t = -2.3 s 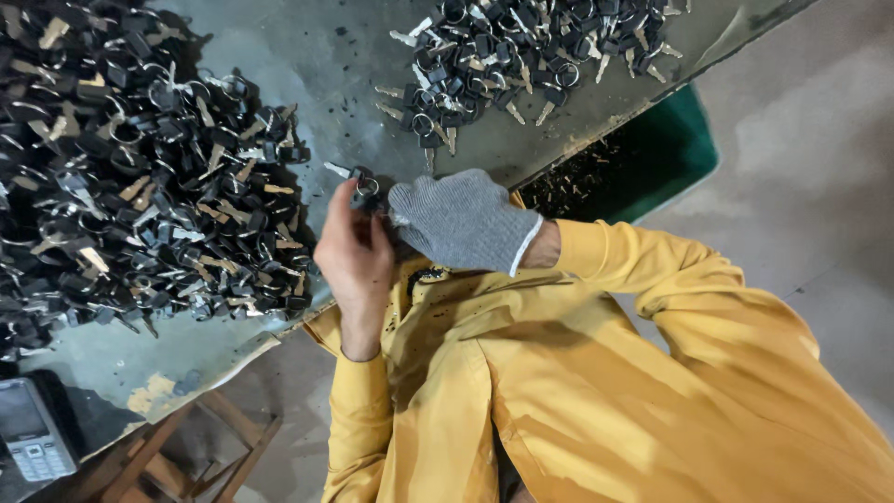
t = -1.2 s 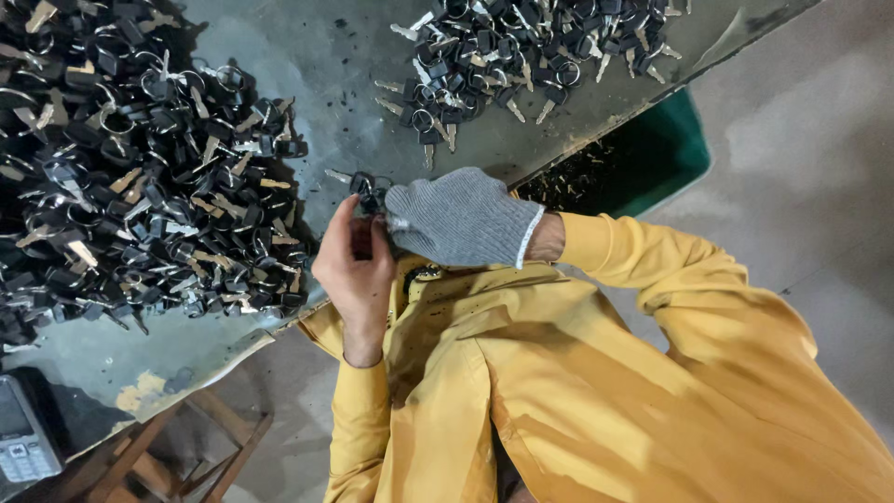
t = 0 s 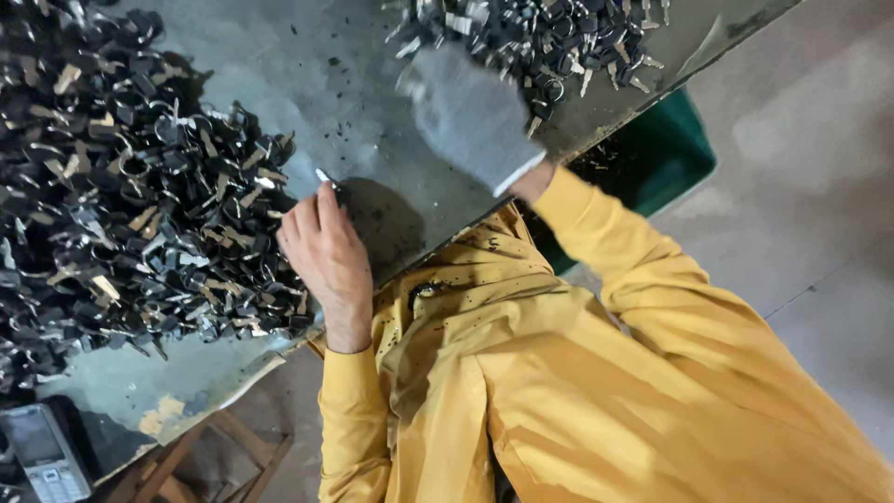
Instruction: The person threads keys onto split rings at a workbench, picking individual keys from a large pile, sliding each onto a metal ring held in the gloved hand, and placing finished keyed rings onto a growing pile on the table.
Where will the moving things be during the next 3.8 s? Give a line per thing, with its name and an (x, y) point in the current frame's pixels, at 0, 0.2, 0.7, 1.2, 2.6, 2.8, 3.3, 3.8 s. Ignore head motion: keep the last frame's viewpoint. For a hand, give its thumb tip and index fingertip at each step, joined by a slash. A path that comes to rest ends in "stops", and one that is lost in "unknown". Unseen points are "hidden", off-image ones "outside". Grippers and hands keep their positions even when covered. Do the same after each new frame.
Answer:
pair of black-headed keys on a ring: (332, 191) (347, 205) (369, 202) (366, 206) (365, 219) (360, 218) (365, 215) (386, 197)
small metal hand tool: (411, 84) (437, 43) (392, 204) hidden (391, 229) (390, 227) (396, 218) (409, 178)
left hand: (344, 210)/(325, 183) (349, 208)/(335, 190) (369, 213)/(353, 201) (367, 229)/(359, 217) (370, 241)/(351, 213) (365, 236)/(347, 208) (375, 243)/(353, 212) (378, 227)/(370, 218)
right hand: (418, 94)/(427, 77) (436, 59)/(442, 36) (398, 216)/(406, 191) unknown

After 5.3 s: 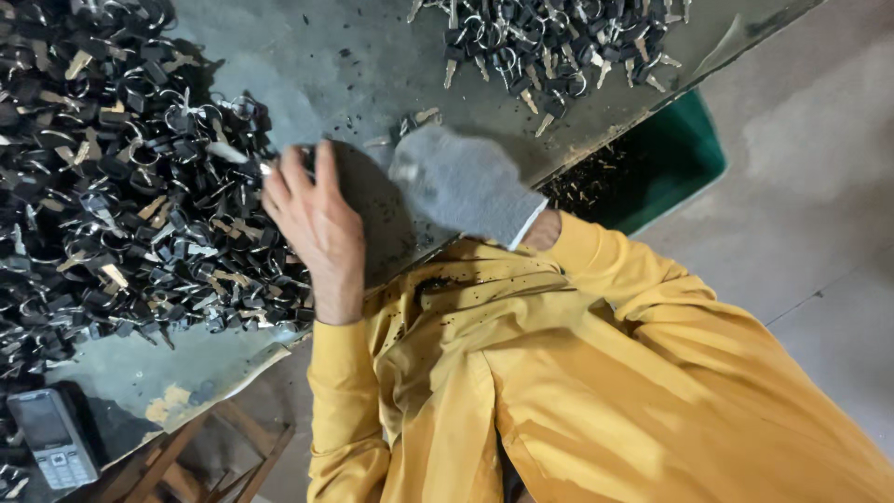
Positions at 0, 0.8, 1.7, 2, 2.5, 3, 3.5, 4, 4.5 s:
pair of black-headed keys on a ring: (405, 130) (432, 57) stops
pair of black-headed keys on a ring: (298, 158) (387, 205) (384, 189) (382, 186) (381, 184) (380, 189) (377, 187) (381, 188) (394, 187)
small metal hand tool: (404, 170) (412, 190) (397, 206) hidden hidden hidden hidden hidden (418, 195)
left hand: (320, 180)/(319, 139) (394, 213)/(385, 198) (376, 219)/(367, 205) (375, 221)/(371, 209) (376, 217)/(372, 203) (371, 217)/(364, 207) (373, 216)/(365, 203) (377, 221)/(372, 204) (381, 208)/(381, 182)
right hand: (407, 186)/(404, 157) (403, 217)/(402, 172) (403, 218)/(404, 189) (395, 218)/(395, 190) (395, 221)/(397, 193) (404, 222)/(410, 195) (399, 217)/(407, 189) (401, 233)/(411, 206) (414, 216)/(425, 187)

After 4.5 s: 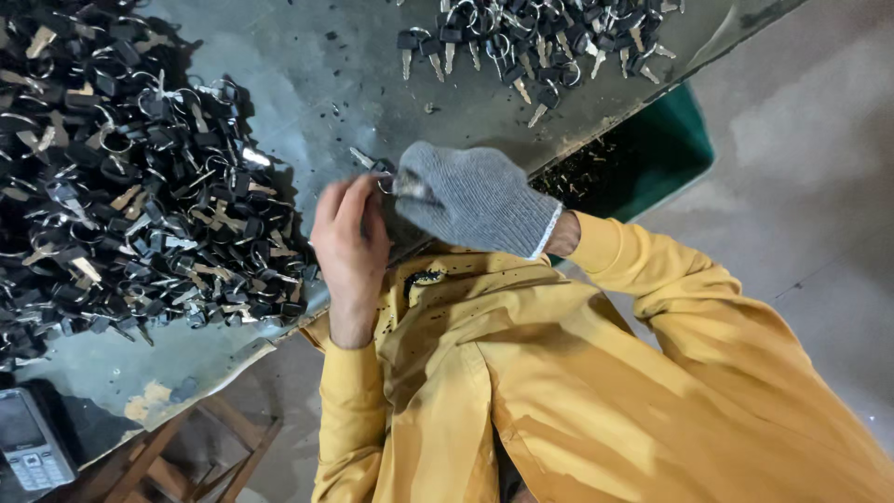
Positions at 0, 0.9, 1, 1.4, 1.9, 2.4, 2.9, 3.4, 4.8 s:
pair of black-headed keys on a ring: (383, 177) (369, 167) (370, 169) (373, 168) (372, 166) (363, 166) (372, 157) (429, 64) (429, 64)
pair of black-headed keys on a ring: hidden hidden hidden hidden hidden hidden (337, 229) (361, 205) (346, 195)
small metal hand tool: (408, 186) hidden hidden hidden (390, 200) (389, 202) (388, 205) (386, 208) hidden
left hand: (369, 199)/(369, 172) (365, 202)/(354, 185) (368, 203)/(349, 181) (366, 202)/(359, 181) (369, 200)/(357, 179) (365, 206)/(357, 181) (336, 264)/(340, 220) (352, 211)/(340, 206) (354, 220)/(347, 210)
right hand: (403, 207)/(415, 177) (385, 202)/(398, 174) (391, 207)/(404, 178) (388, 213)/(401, 185) (393, 212)/(407, 183) (384, 216)/(397, 185) (374, 202)/(374, 165) (384, 223)/(395, 198) (369, 217)/(383, 193)

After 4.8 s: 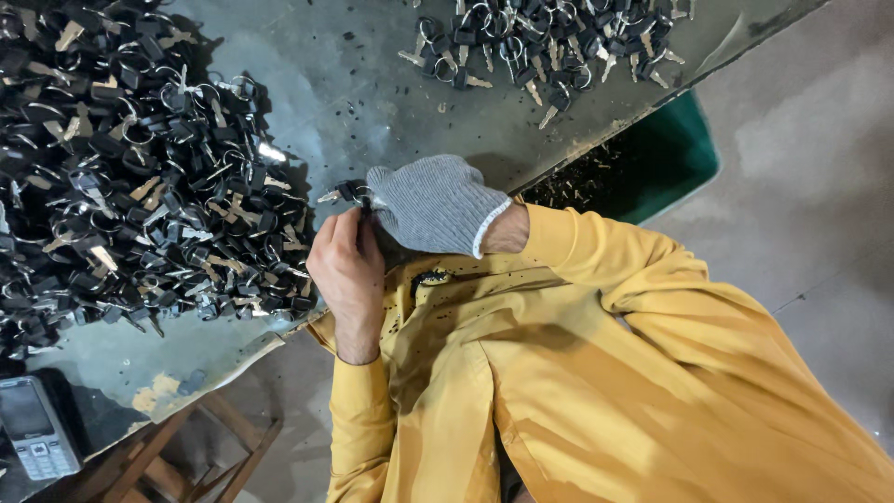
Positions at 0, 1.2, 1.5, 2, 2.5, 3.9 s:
pair of black-headed keys on a ring: (356, 194) (361, 192) (360, 189) (374, 184) stops
small metal hand tool: hidden hidden hidden (405, 189) (393, 205) (391, 199)
left hand: (363, 219)/(358, 209) (364, 222)/(344, 201) (359, 223)/(351, 203) (362, 205)/(361, 188) (369, 210)/(360, 201) (368, 216)/(359, 202)
right hand: (378, 216)/(393, 193) (388, 228)/(403, 202) (381, 232)/(395, 206) (400, 213)/(410, 180) (395, 222)/(399, 194) (393, 210)/(407, 192)

